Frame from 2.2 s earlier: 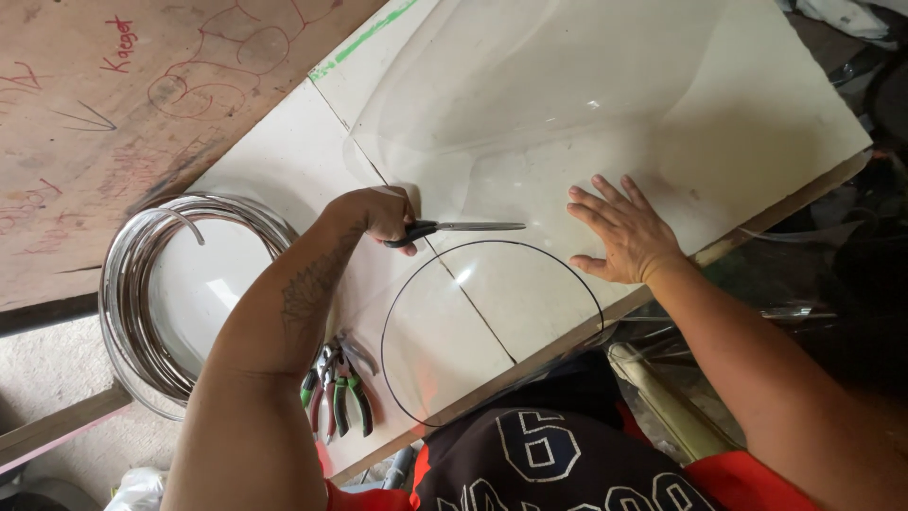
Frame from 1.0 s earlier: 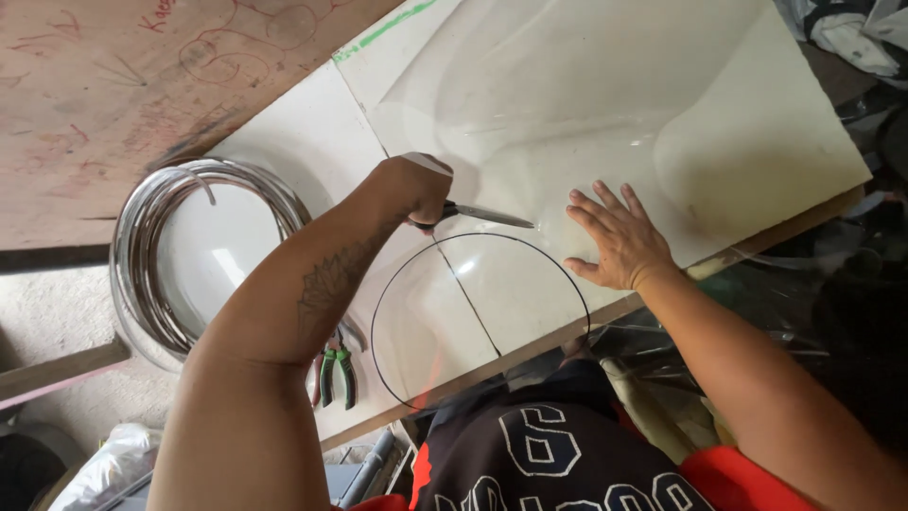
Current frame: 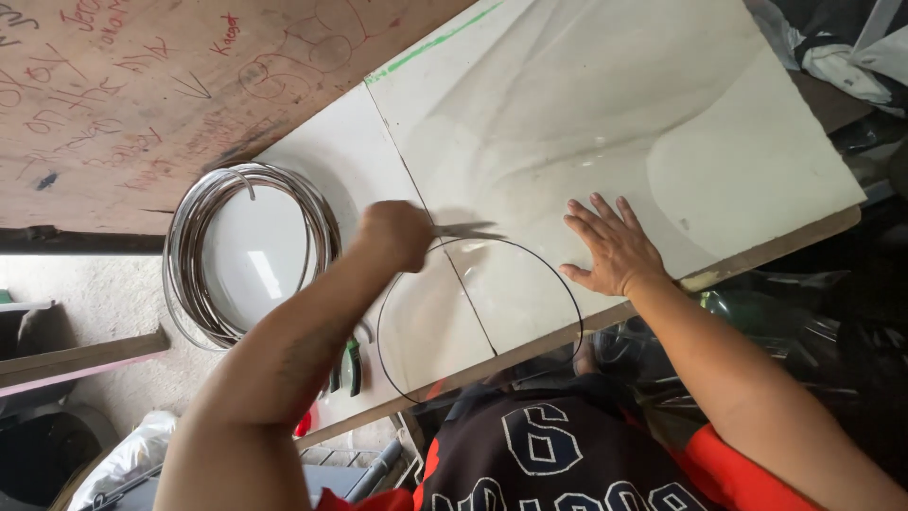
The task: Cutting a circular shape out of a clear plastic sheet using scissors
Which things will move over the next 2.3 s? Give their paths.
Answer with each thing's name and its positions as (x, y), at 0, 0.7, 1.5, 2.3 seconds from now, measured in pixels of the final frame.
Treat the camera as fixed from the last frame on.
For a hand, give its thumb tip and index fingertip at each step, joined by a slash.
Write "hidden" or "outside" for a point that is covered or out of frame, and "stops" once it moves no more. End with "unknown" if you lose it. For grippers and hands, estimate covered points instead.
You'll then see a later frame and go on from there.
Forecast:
black-handled scissors: (443, 230) (414, 251) (404, 258) (304, 340)
large clear plastic sheet: (560, 156) (560, 156) (555, 148) (555, 139)
left hand: (410, 255)/(407, 249) (409, 295)/(392, 276) (428, 302)/(401, 306) (369, 363)/(347, 354)
right hand: (565, 270)/(568, 218) (566, 262)/(569, 214) (560, 234)/(571, 191) (561, 219)/(566, 185)

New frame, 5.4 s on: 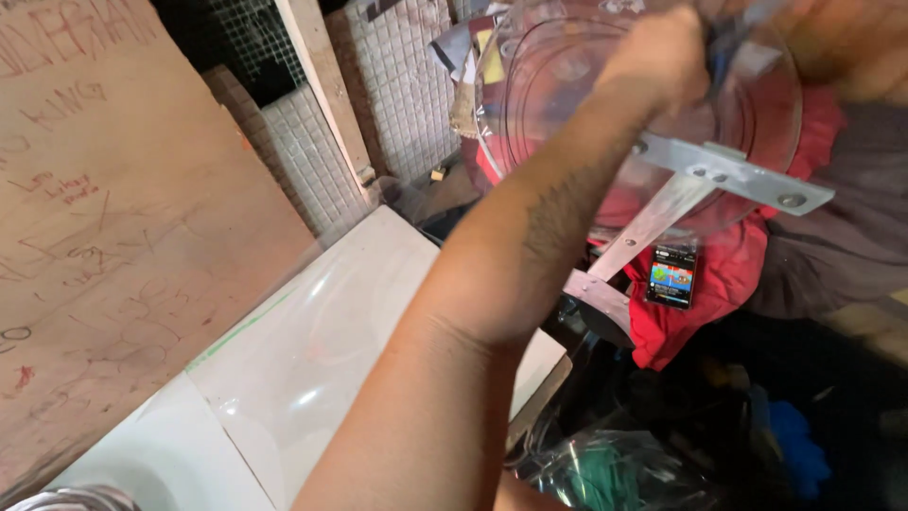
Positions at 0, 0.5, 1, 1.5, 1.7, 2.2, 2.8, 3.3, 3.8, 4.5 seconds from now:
black-handled scissors: (726, 35) (330, 232) outside (316, 472) (353, 441) (347, 397) outside outside (347, 493) outside
large clear plastic sheet: (333, 362) (333, 362) (277, 454) (271, 455) (296, 444) (304, 452) (322, 440) (307, 417) (316, 435) (368, 450)
left hand: (681, 74)/(686, 53) (353, 268)/(324, 274) outside (339, 496)/(314, 487) (363, 476)/(339, 469) (328, 426)/(323, 416) outside outside outside/(310, 497) outside
right hand: outside/(428, 509) (436, 505)/(420, 456) (424, 493)/(400, 447) (356, 468)/(369, 419) (380, 441)/(375, 420) outside/(440, 479) (380, 440)/(381, 402) (342, 399)/(343, 367) (457, 467)/(447, 427) (437, 445)/(433, 407)

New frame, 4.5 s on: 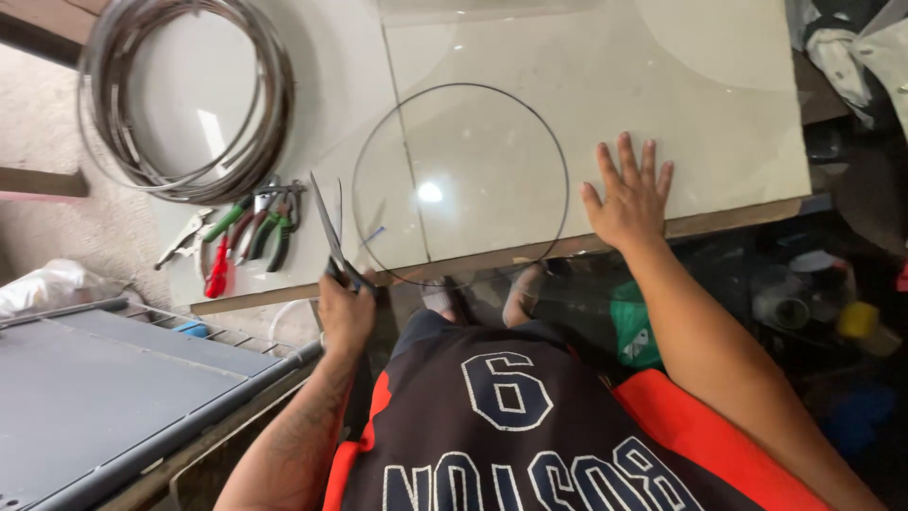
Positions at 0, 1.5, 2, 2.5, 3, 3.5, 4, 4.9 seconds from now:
black-handled scissors: (336, 253) (317, 184) (194, 150) (238, 240) (356, 327) (366, 310) (387, 290) (392, 280)
large clear plastic sheet: (582, 128) (533, 141) (494, 159) (492, 156) (494, 155) (502, 144) stops
left hand: (369, 273)/(344, 276) (357, 237)/(349, 227) (258, 184)/(245, 176) (267, 284)/(244, 282) (340, 367)/(332, 356) (351, 351)/(344, 335) (362, 324)/(365, 315) (378, 317)/(364, 314)
right hand: (582, 187)/(602, 148) (541, 207)/(557, 179) (491, 217)/(531, 191) (480, 202)/(528, 166) (487, 221)/(531, 159) (491, 233)/(534, 158) (490, 233)/(531, 161) (495, 232)/(527, 161)

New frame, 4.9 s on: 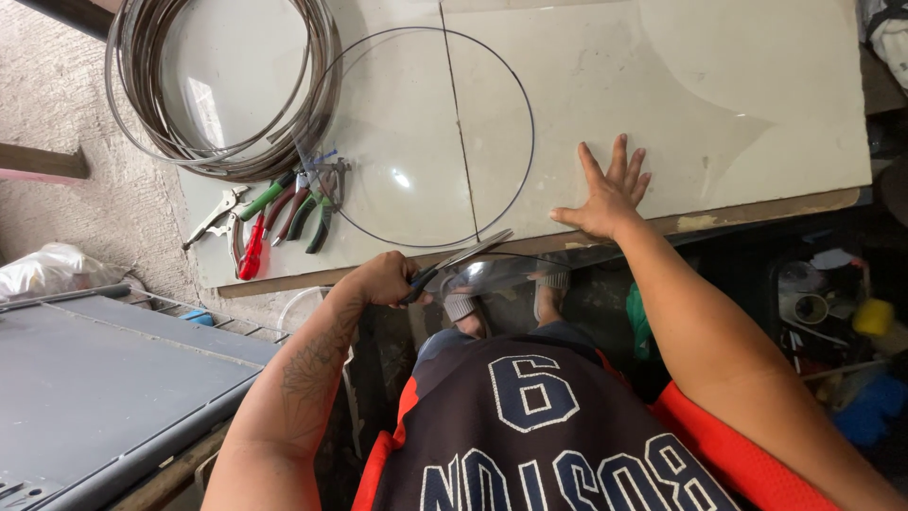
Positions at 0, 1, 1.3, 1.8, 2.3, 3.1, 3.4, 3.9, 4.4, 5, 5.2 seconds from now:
black-handled scissors: (443, 264) (458, 261) (465, 259) (495, 249) (503, 250) (507, 278) (521, 267) (529, 266) (536, 264) (538, 257) (540, 255)
large clear plastic sheet: (575, 121) (576, 112) (576, 109) (582, 90) (587, 90) (586, 100) (586, 88) (584, 80) (585, 77) stops
left hand: (429, 301)/(413, 299) (440, 303)/(422, 303) (452, 303)/(434, 302) (490, 293)/(471, 297) (507, 292)/(489, 297) (507, 317)/(487, 319) (528, 312)/(510, 318) (543, 313)/(524, 323) (555, 309)/(537, 320) (561, 295)/(539, 306) (559, 296)/(539, 311)
right hand: (551, 216)/(584, 145) (550, 220)/(584, 147) (553, 223)/(581, 151) (554, 235)/(569, 163) (562, 249)/(559, 176) (580, 213)/(563, 177) (582, 214)/(566, 176) (584, 216)/(566, 175) stops

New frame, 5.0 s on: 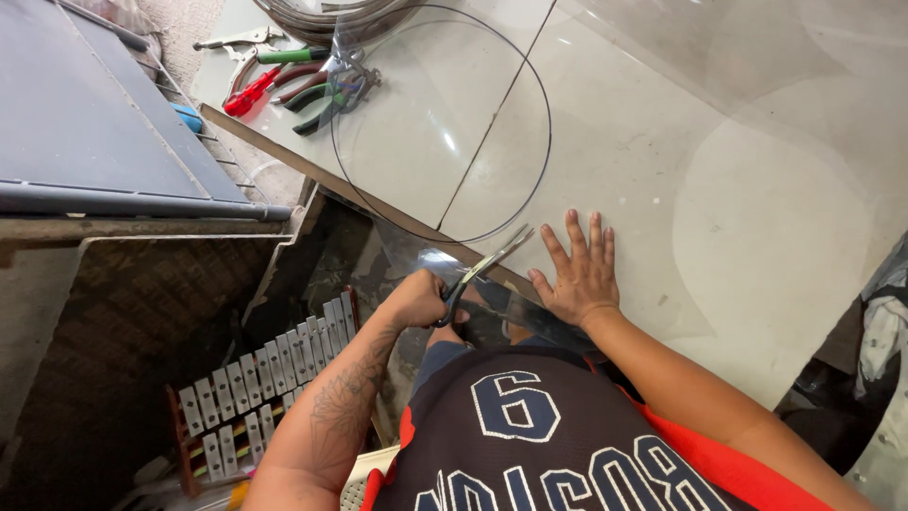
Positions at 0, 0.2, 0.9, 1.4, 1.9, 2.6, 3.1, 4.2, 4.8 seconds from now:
black-handled scissors: (470, 275) (472, 274) (485, 271) (509, 262) (531, 249) (513, 257) (510, 253) (545, 234) (559, 208)
large clear plastic sheet: (617, 156) (620, 153) (620, 149) (625, 147) (630, 145) (628, 136) (633, 129) (638, 128) (637, 122)
left hand: (463, 318)/(439, 314) (462, 318)/(437, 318) (479, 313)/(461, 312) (518, 303)/(493, 309) (546, 287)/(528, 296) (512, 300)/(505, 308) (517, 294)/(492, 299) (572, 267)/(556, 281) (590, 233)/(572, 250)
right hand: (531, 273)/(543, 227) (533, 275)/(543, 228) (533, 274)/(541, 229) (535, 275)/(543, 229) (554, 265)/(556, 226) (556, 277)/(539, 264) (564, 259)/(554, 230) (566, 262)/(555, 227) (583, 261)/(568, 223)

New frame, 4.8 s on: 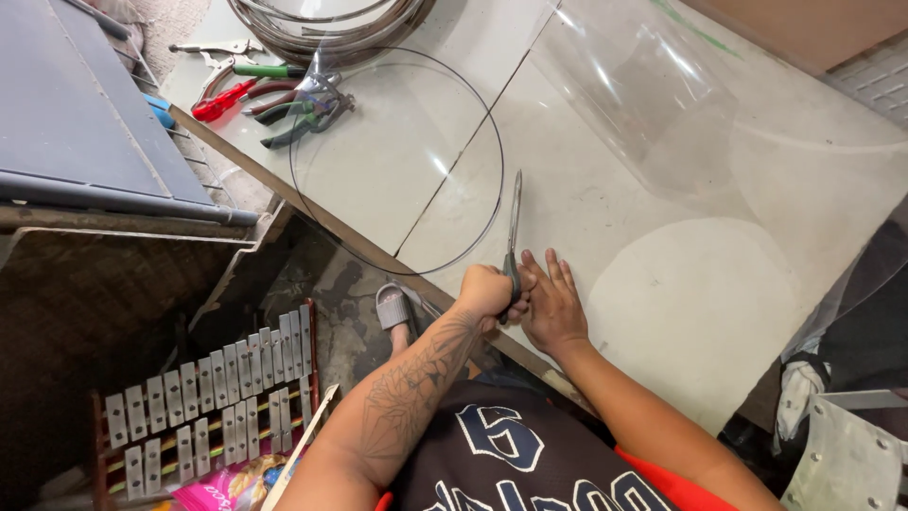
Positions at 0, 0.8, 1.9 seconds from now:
black-handled scissors: (511, 250) (534, 197) (417, 147)
large clear plastic sheet: (589, 177) (605, 167) (598, 160)
left hand: (537, 277)/(519, 291) (572, 214)/(562, 230) (441, 186)/(401, 176)

